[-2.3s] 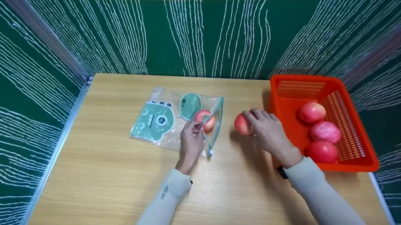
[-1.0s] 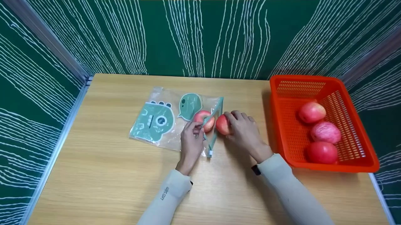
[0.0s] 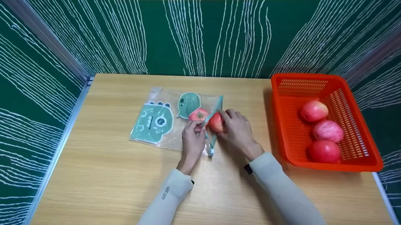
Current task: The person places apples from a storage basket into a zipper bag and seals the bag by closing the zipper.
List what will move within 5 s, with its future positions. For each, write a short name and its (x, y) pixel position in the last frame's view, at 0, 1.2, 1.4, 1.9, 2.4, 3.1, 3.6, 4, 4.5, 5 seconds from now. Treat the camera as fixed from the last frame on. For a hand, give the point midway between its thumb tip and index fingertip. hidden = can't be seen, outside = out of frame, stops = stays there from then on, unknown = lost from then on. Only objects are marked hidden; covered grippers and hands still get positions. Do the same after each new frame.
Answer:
red-yellow apple: (199, 118) (185, 117) stops
red-yellow apple: (218, 122) (205, 120) stops
right hand: (227, 121) (214, 118) (214, 117) (213, 118) (221, 120) (245, 124) (264, 126) (285, 126) (308, 130) (322, 137)

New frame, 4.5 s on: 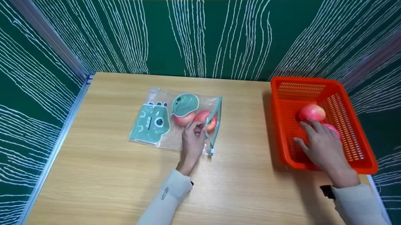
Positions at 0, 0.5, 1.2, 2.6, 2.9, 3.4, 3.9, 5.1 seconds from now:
deep red apple: (322, 154) (322, 154) (322, 154) (317, 151) (316, 149) (312, 142) (309, 136) (279, 127)
right hand: (306, 132) (320, 139) (326, 150) (325, 149) (323, 147) (320, 142) (315, 137) (285, 129)

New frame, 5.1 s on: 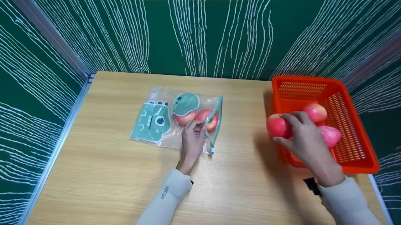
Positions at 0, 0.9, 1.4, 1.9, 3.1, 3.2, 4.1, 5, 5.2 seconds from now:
red-yellow apple: (185, 116) (185, 116) (185, 116) (185, 116) (181, 113) (180, 113) (176, 109) stops
red-yellow apple: (207, 119) (207, 119) (207, 119) (207, 119) (201, 115) (200, 115) (198, 112) stops
deep red apple: (279, 126) (244, 129) (235, 130) (227, 128) (218, 125) (218, 125) (215, 125) stops
right hand: (286, 128) (252, 131) (242, 131) (233, 129) (225, 126) (225, 126) (220, 125) stops

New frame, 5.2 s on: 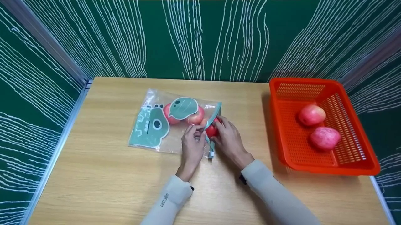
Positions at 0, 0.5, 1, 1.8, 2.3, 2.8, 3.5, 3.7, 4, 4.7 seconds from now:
deep red apple: (212, 128) (210, 123) stops
right hand: (220, 128) (219, 123) (217, 119) (227, 123) (248, 125) (271, 121) (300, 120) (307, 120) (316, 121) (333, 126)

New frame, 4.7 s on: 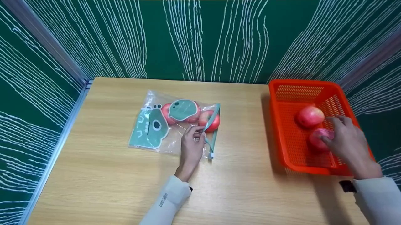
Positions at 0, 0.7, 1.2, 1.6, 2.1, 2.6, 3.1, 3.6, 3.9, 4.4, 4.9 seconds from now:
pink streaked apple: (322, 139) (322, 139) (321, 140) (321, 140) (321, 139) (320, 133) (310, 125) (294, 121) (282, 121) (263, 126) (246, 131)
right hand: (331, 127) (332, 132) (331, 136) (331, 137) (328, 137) (331, 132) (319, 125) (304, 122) (291, 122) (270, 125) (253, 131)

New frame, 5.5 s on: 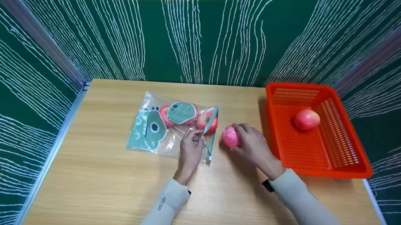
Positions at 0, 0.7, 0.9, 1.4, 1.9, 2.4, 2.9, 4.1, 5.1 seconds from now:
red-yellow apple: (169, 116) (169, 116) (169, 116) (169, 116) (169, 116) (164, 115) (161, 114) (157, 114) (157, 114)
red-yellow apple: (188, 114) (188, 114) (188, 114) (188, 114) (188, 114) (183, 113) (181, 112) (176, 110) (176, 110)
deep red apple: (207, 123) (207, 123) (207, 123) (207, 123) (206, 122) (201, 122) (197, 122) (178, 128) (181, 128)
pink streaked apple: (233, 136) (228, 135) (227, 134) (225, 134) (223, 133) (218, 133) (213, 134) (199, 133) (203, 128)
right hand: (240, 136) (235, 134) (234, 133) (231, 133) (229, 132) (224, 132) (220, 133) (207, 132) (214, 127)

